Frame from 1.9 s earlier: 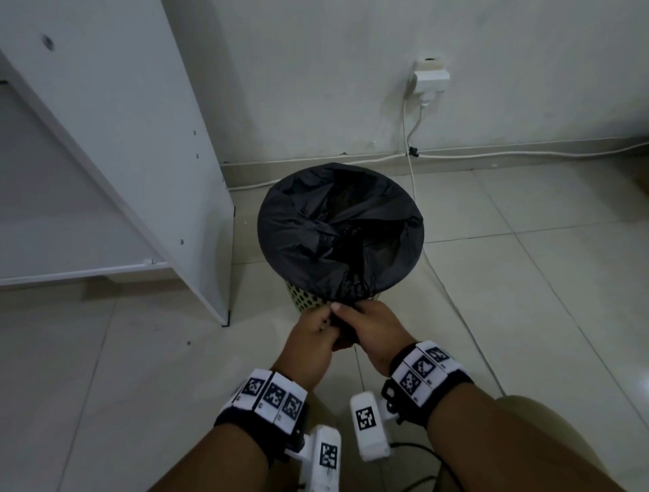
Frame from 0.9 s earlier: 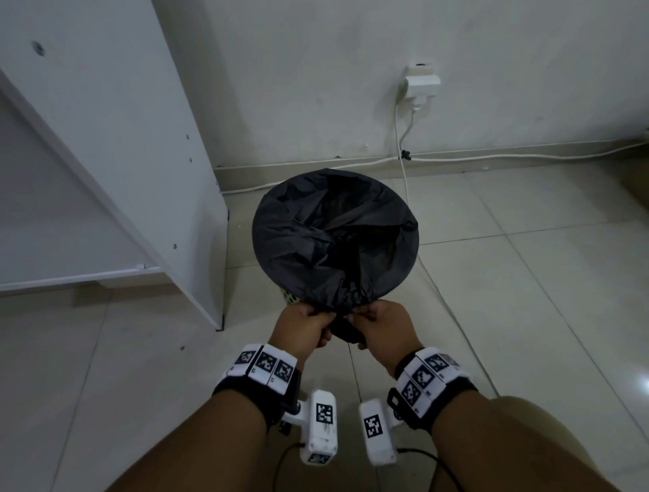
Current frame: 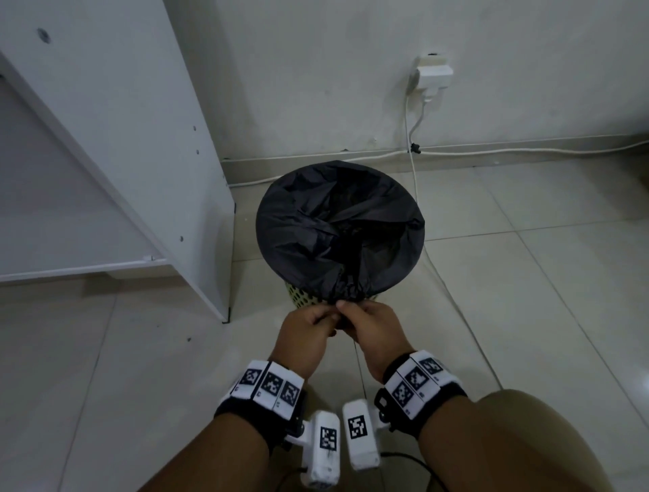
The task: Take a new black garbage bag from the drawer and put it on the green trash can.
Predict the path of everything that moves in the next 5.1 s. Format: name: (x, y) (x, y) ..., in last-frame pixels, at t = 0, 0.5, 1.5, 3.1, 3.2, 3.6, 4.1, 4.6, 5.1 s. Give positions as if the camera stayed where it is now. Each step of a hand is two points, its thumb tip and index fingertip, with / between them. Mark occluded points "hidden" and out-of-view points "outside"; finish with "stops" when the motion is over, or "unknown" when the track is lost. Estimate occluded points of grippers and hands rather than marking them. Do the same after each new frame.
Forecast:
left hand: (334, 316)/(347, 313) (335, 307)/(337, 316) (337, 314)/(341, 312) (327, 311)/(325, 308) (324, 313)/(322, 305) (293, 309)/(289, 296) (279, 297)/(276, 285) (291, 268)/(286, 266) (293, 263)/(299, 282)
right hand: (341, 307)/(333, 312) (345, 319)/(336, 314) (344, 321)/(338, 320) (355, 312)/(359, 311) (363, 299)/(381, 287) (341, 307)/(356, 301) (323, 307)/(343, 308) (333, 306)/(336, 298) (345, 301)/(352, 299)

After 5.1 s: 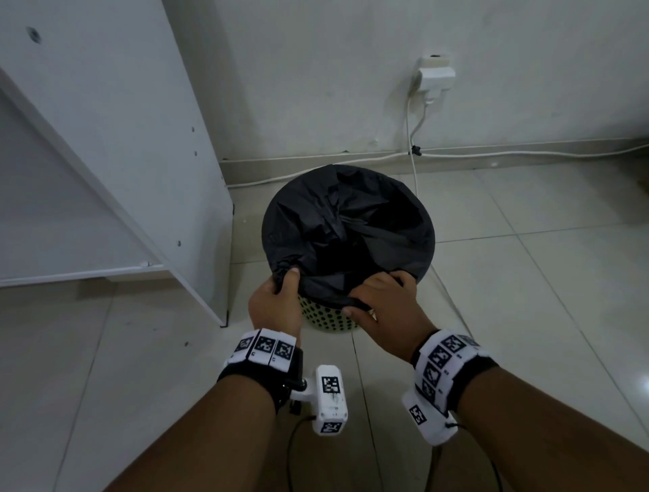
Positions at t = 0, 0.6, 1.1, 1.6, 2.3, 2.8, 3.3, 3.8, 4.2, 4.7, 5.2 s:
left hand: (293, 267)/(299, 287) (291, 270)/(296, 301) (293, 265)/(292, 271) (292, 265)/(292, 302) (292, 265)/(300, 288) (290, 266)/(299, 296) (298, 267)/(296, 269) (294, 264)/(300, 273) (295, 265)/(295, 268) (296, 261)/(299, 271) (295, 252)/(279, 264)
right hand: (346, 308)/(352, 305) (346, 308)/(353, 304) (345, 306)/(353, 303) (345, 306)/(354, 303) (345, 304)/(353, 302) (343, 304)/(352, 302) (345, 303)/(354, 302) (344, 303)/(354, 303) (344, 303)/(353, 302) (342, 302)/(352, 301) (348, 295)/(344, 294)

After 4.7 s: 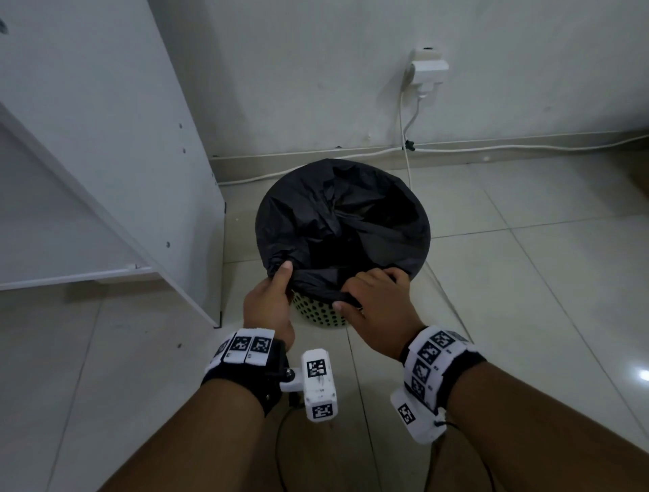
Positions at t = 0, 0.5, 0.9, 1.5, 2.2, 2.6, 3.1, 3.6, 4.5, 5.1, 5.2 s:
black garbage bag: (343, 229) (344, 230) (342, 231) (336, 233) (332, 237) (326, 238) (330, 235) (332, 235) (333, 240) stops
green perforated trash can: (339, 253) (340, 253) (339, 254) (335, 257) (329, 261) (324, 262) (329, 259) (330, 259) (330, 263) stops
left hand: (289, 261)/(293, 271) (288, 252)/(272, 264) (287, 254)/(289, 260) (306, 278)/(306, 277) (298, 280)/(298, 277) (276, 267)/(280, 270) (296, 280)/(295, 273) (302, 281)/(304, 281) (280, 272)/(281, 272) (295, 279)/(298, 279) (285, 274)/(290, 275)
right hand: (337, 302)/(347, 300) (343, 294)/(339, 293) (404, 262)/(409, 284) (365, 286)/(364, 288) (354, 293)/(354, 295) (368, 282)/(366, 284) (369, 280)/(366, 283) (358, 291)/(359, 291) (380, 281)/(374, 290) (381, 281)/(376, 288) (390, 281)/(384, 289)

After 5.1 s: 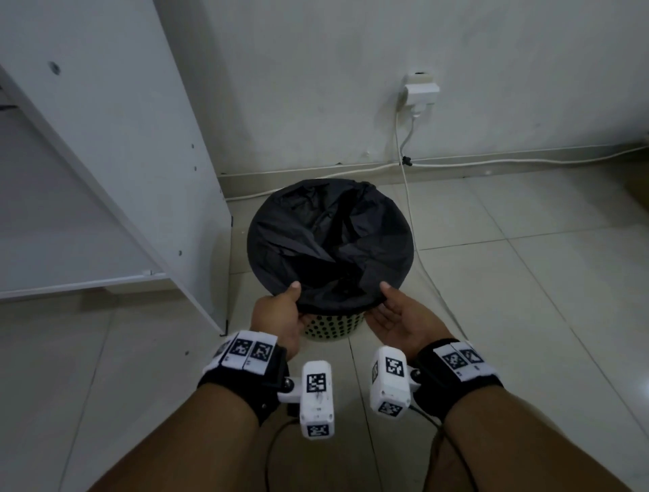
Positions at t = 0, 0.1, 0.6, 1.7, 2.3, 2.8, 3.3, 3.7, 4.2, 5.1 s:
black garbage bag: (331, 246) (333, 250) (331, 246) (335, 254) (350, 302) (350, 293) (341, 292) (343, 300) (332, 302) (321, 314)
green perforated trash can: (331, 268) (332, 271) (331, 268) (335, 259) (350, 304) (347, 303) (332, 300) (334, 303) (334, 305) (319, 311)
left hand: (297, 285)/(300, 286) (288, 281)/(292, 281) (302, 291)/(306, 290) (315, 324)/(309, 309) (264, 275)/(271, 267) (257, 299)/(270, 281) (246, 297)/(256, 274) (249, 298)/(259, 276) (243, 294)/(253, 278) (338, 321)/(321, 260)
right hand: (377, 286)/(372, 292) (386, 285)/(380, 293) (371, 292)/(367, 291) (402, 296)/(399, 292) (430, 280)/(428, 273) (318, 262)/(304, 274) (289, 259)/(283, 275) (315, 268)/(340, 275) (352, 269)/(369, 258) (399, 270)/(396, 242)

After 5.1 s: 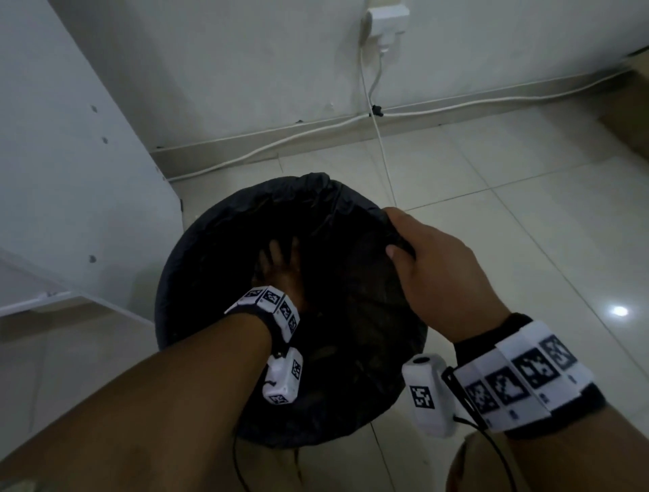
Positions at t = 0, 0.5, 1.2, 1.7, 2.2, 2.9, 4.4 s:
black garbage bag: (299, 307) (295, 304) (312, 295) (296, 291) (317, 308) (313, 306) (258, 255)
green perforated trash can: (294, 310) (295, 306) (310, 298) (300, 292) (305, 313) (301, 310) (263, 259)
left hand: (321, 308)/(292, 239) (328, 279)/(317, 269) (267, 250)/(254, 237) (182, 282)/(189, 244) (179, 308)/(186, 268) (181, 312)/(182, 271) (149, 264)/(160, 243)
right hand: (391, 243)/(382, 208) (391, 238)/(379, 206) (404, 231)/(394, 199) (365, 225)/(385, 212) (323, 247)/(342, 261) (312, 233)/(304, 251) (349, 263)/(356, 268)

